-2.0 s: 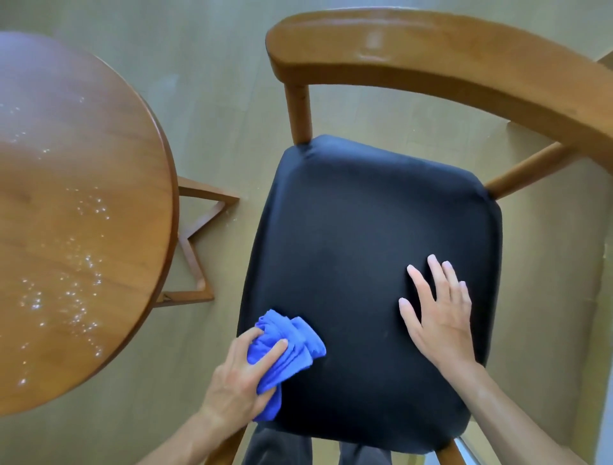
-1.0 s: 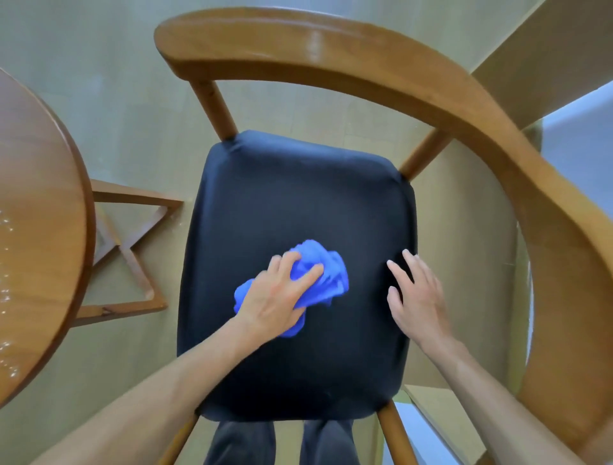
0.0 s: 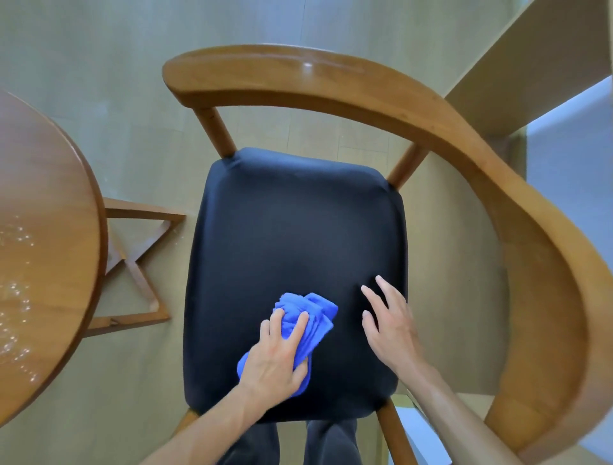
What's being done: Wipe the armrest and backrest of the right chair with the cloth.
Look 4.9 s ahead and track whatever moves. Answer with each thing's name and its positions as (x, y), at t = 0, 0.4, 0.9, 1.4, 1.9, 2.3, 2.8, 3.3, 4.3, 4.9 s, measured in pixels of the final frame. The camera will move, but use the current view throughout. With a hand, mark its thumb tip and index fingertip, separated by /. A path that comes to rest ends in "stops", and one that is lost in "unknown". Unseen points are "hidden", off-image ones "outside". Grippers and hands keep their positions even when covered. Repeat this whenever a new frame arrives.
blue cloth: (292, 334) (286, 330) (350, 256) (360, 277) (270, 393) (388, 295) (226, 337) (219, 261) (328, 289) (206, 204)
left hand: (308, 373)/(305, 324) (245, 274)/(246, 249) (242, 299)/(246, 264) (240, 298)/(246, 263) (244, 294)/(249, 257) (244, 292)/(248, 255) (200, 248)/(208, 224) (164, 263)/(160, 248) (254, 290)/(243, 238) (253, 300)/(243, 244)
right hand: (370, 314)/(367, 291) (238, 364)/(273, 319) (345, 272)/(343, 235) (372, 279)/(357, 267) (287, 407)/(270, 421) (415, 311)/(382, 305) (253, 356)/(218, 352) (230, 288)/(209, 269) (345, 295)/(321, 275) (188, 210)/(172, 205)

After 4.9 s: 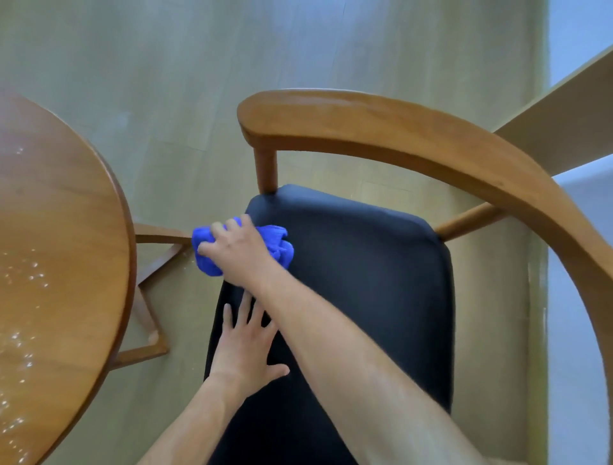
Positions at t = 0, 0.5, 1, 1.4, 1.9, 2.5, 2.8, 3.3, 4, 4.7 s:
blue cloth: (244, 245) (431, 264) (372, 332) (295, 440) (347, 283) (448, 290) outside (276, 329) (255, 422) (413, 415)
left hand: (287, 358)/(281, 293) (292, 364)/(288, 295) (286, 365)/(287, 293) (245, 329)/(277, 290) (240, 346)/(261, 301) (234, 352)/(261, 300) (234, 350)/(261, 298) (213, 340)/(230, 302) (221, 314)/(219, 289) (343, 394)/(344, 354)
right hand: (226, 252)/(207, 243) (436, 283)/(433, 247) (383, 332)/(375, 332) outside (353, 318)/(333, 291) (464, 304)/(443, 275) outside (287, 362)/(261, 346) (267, 442)/(245, 448) (400, 427)/(441, 333)

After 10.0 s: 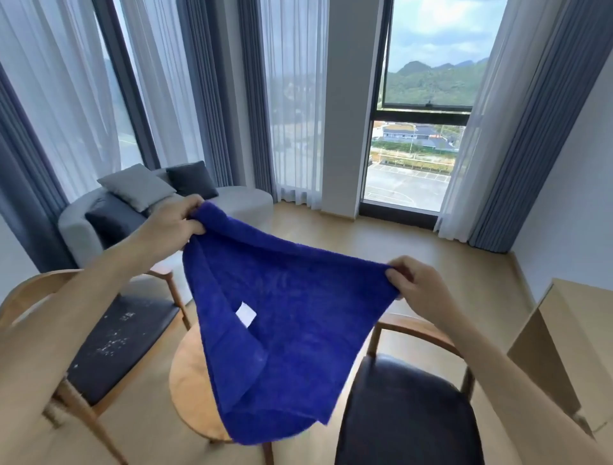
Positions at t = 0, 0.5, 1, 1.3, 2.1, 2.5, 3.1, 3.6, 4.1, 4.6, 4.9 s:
blue cloth: (283, 321) (331, 291) (352, 345) (349, 317) (352, 334) (346, 337) (353, 324) (372, 321) (389, 303) (352, 294) (363, 310)
left hand: (199, 226)/(213, 220) (237, 246)/(249, 241) (240, 258)/(250, 259) (232, 259)/(257, 263) (306, 241)/(322, 248) (347, 250)/(360, 258) (338, 248)/(357, 257) (334, 275)/(360, 266) (350, 303)/(342, 290) (327, 239)/(309, 238) (320, 243)/(309, 239)
right hand: (389, 271)/(382, 272) (437, 223)/(428, 227) (455, 250)/(440, 253) (444, 260)/(433, 267) (391, 241)/(382, 243) (374, 252)/(356, 251) (373, 250)/(357, 251) (388, 240)/(375, 236) (419, 226)/(408, 221) (426, 242)/(409, 245) (423, 237)/(405, 238)

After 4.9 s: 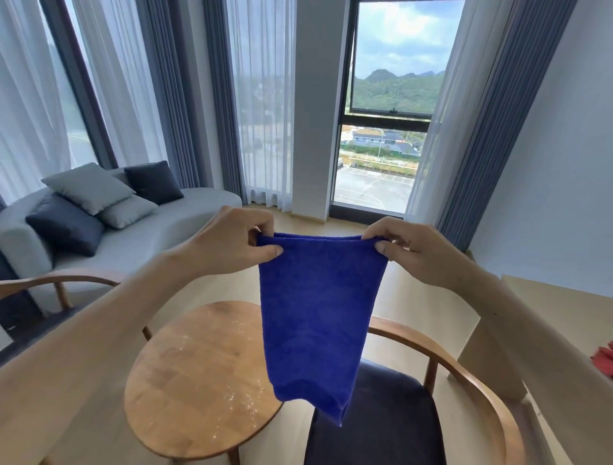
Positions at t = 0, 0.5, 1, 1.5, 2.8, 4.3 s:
blue cloth: (319, 316) (318, 319) (309, 331) (344, 299) (305, 333) (281, 320)
left hand: (276, 248)/(264, 244) (293, 247)/(304, 245) (323, 242)/(314, 227) (320, 310)/(327, 302) (288, 293)/(287, 302) (258, 292)/(262, 293)
right hand: (377, 241)/(360, 242) (385, 251)/(362, 245) (312, 254)/(311, 242) (346, 225)/(344, 219) (357, 339)/(348, 340) (306, 340)/(292, 332)

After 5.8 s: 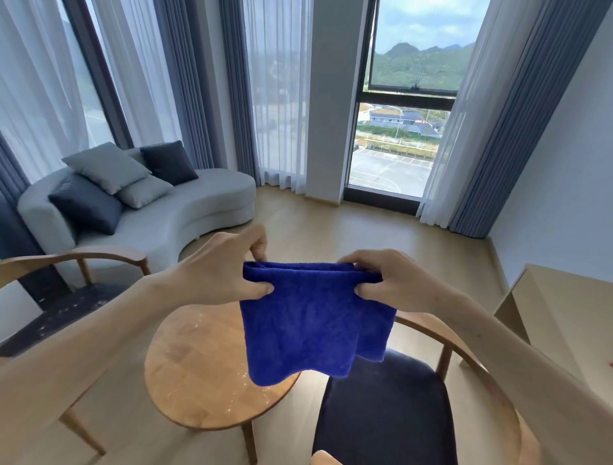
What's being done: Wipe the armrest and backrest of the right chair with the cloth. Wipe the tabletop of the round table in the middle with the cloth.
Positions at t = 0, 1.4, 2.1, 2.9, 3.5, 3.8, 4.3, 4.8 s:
blue cloth: (314, 318) (230, 326) (141, 324) (222, 313) (223, 324) (209, 341) (292, 356) (231, 390)
left hand: (269, 283)/(261, 261) (240, 314)/(227, 277) (136, 300)/(139, 291) (185, 299)/(189, 291) (200, 311)/(208, 303) (211, 314)/(219, 307) (224, 330)/(231, 329) (223, 333)/(232, 330)
right hand: (362, 279)/(332, 265) (224, 301)/(216, 271) (138, 327)/(139, 301) (222, 314)/(228, 299) (212, 335)/(226, 319) (197, 346)/(208, 333) (282, 354)/(295, 352) (232, 399)/(230, 380)

